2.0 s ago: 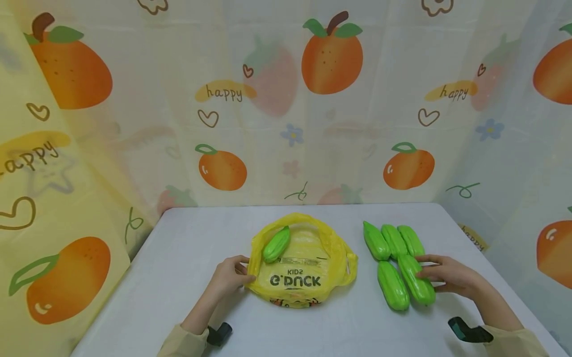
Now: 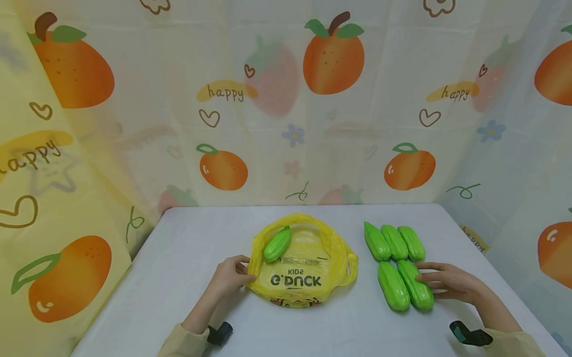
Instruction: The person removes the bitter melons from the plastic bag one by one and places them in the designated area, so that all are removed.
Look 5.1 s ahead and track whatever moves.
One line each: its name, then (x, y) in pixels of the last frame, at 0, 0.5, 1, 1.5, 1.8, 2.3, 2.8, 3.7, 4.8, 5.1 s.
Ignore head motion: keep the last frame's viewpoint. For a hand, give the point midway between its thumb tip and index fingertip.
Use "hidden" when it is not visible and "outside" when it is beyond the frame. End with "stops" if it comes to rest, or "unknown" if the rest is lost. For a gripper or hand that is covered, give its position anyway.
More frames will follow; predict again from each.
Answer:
right hand: (410, 270) (410, 271) (410, 271) (415, 270) (419, 261) (408, 242) (378, 228) (329, 227) (288, 236) (281, 236)

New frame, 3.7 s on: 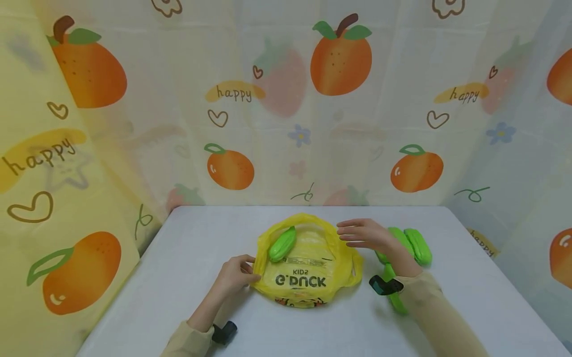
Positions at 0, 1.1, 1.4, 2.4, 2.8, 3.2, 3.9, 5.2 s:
green bitter melon: (282, 244) (282, 244) (282, 244) (279, 246) (278, 246) (278, 250) (285, 256) (303, 245)
right hand: (334, 228) (293, 236) (286, 236) (279, 239) (279, 239) (276, 243) (281, 247) (301, 234)

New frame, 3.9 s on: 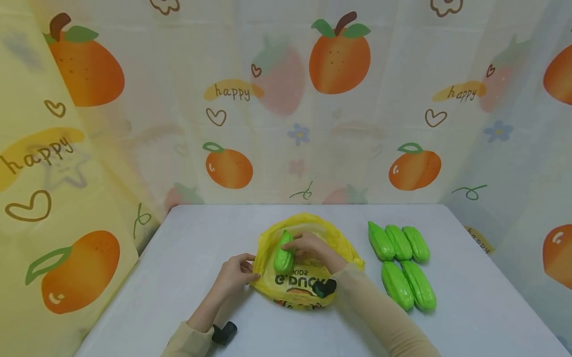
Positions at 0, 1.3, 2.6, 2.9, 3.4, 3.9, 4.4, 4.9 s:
green bitter melon: (284, 254) (302, 243) (342, 238) (350, 237) (368, 239) (384, 242) (404, 247) (421, 254)
right hand: (280, 245) (299, 232) (338, 226) (347, 226) (365, 228) (381, 230) (401, 237) (416, 244)

